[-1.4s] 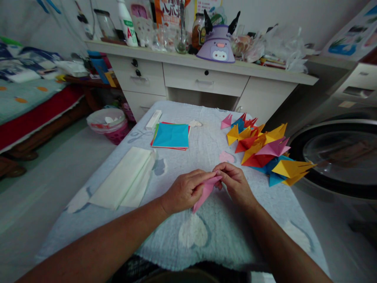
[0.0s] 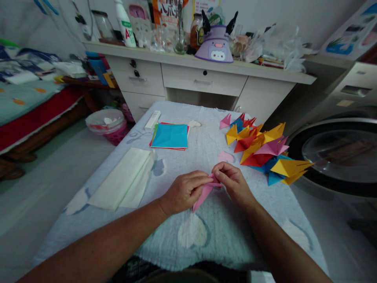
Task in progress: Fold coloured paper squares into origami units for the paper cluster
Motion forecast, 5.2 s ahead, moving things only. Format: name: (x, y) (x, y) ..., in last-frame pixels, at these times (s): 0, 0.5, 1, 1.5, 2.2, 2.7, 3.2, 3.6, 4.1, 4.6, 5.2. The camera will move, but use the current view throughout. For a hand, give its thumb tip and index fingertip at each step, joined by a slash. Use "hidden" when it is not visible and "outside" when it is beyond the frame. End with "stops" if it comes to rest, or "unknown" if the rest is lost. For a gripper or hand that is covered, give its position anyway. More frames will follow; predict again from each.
pink folded origami paper: (206, 189) (206, 190) (206, 190) (207, 189) (207, 190) (204, 183) (203, 180) (204, 182) (205, 179) (209, 166) (206, 179)
left hand: (202, 185)/(216, 181) (201, 185)/(215, 181) (202, 185)/(216, 181) (201, 185)/(217, 180) (201, 186)/(217, 182) (201, 181)/(203, 161) (202, 171)/(199, 171) (201, 172)/(198, 158) (196, 165)/(191, 151) (195, 173)/(196, 163) (206, 186)/(205, 172)
right hand: (215, 171)/(215, 176) (212, 174)/(214, 178) (214, 173)/(215, 179) (219, 168)/(211, 175) (217, 168)/(216, 180) (211, 179)/(208, 176) (206, 179)/(207, 177) (208, 176)/(209, 169) (204, 183)/(204, 171) (218, 165)/(220, 167) (212, 169)/(214, 170)

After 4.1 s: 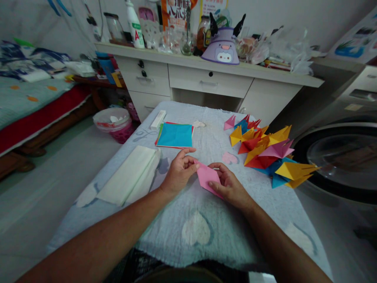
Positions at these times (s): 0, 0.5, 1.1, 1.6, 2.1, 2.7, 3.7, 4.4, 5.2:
pink folded origami paper: (209, 178) (214, 166) (210, 179) (206, 181) (203, 182) stops
left hand: (201, 165)/(195, 151) (199, 173)/(200, 163) (210, 185)/(209, 171) (204, 175)/(204, 177) (199, 178)/(199, 174) (203, 183)/(204, 183) (203, 184)/(202, 186) (203, 183)/(204, 184) (192, 183)/(204, 180)
right hand: (208, 182)/(208, 170) (222, 166)/(224, 168) (216, 169)/(218, 170) (210, 176)/(214, 169) (208, 178)/(206, 170) (208, 177)/(203, 168) (207, 176)/(202, 165) (211, 179)/(202, 171) (213, 189)/(207, 182)

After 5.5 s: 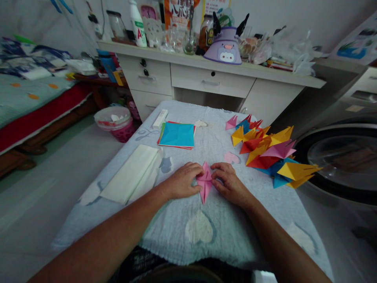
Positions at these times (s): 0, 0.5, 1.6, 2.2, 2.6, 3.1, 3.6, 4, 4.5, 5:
pink folded origami paper: (204, 182) (205, 181) (205, 181) (208, 178) (209, 176) (210, 166) (208, 177) (205, 182) (204, 181) (204, 171)
left hand: (199, 184)/(203, 180) (201, 175)/(199, 175) (202, 178)/(200, 171) (204, 170)/(203, 168) (205, 172)/(209, 172) (207, 171)/(208, 171) (204, 169)/(203, 165) (200, 175)/(202, 175) (196, 176)/(202, 177) (201, 175)/(198, 177)
right hand: (213, 181)/(211, 181) (211, 177)/(213, 179) (210, 179)/(212, 175) (212, 174)/(214, 176) (212, 174)/(215, 176) (214, 175)/(210, 174) (214, 172)/(218, 173) (216, 182)/(207, 177) (213, 182)/(207, 180) (211, 175)/(211, 177)

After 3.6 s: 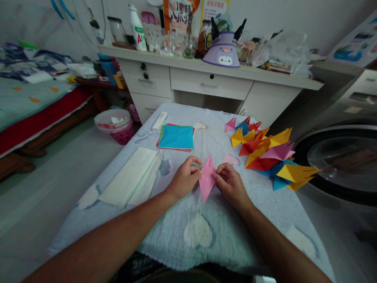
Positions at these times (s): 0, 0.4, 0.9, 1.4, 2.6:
left hand: (203, 172)/(202, 167) (199, 178)/(201, 178) (195, 178)/(202, 179) (200, 178)/(197, 179) (199, 179)/(198, 179)
right hand: (213, 175)/(217, 175) (215, 184)/(206, 179) (212, 184)/(206, 182) (210, 177)/(210, 180) (207, 178)/(210, 175)

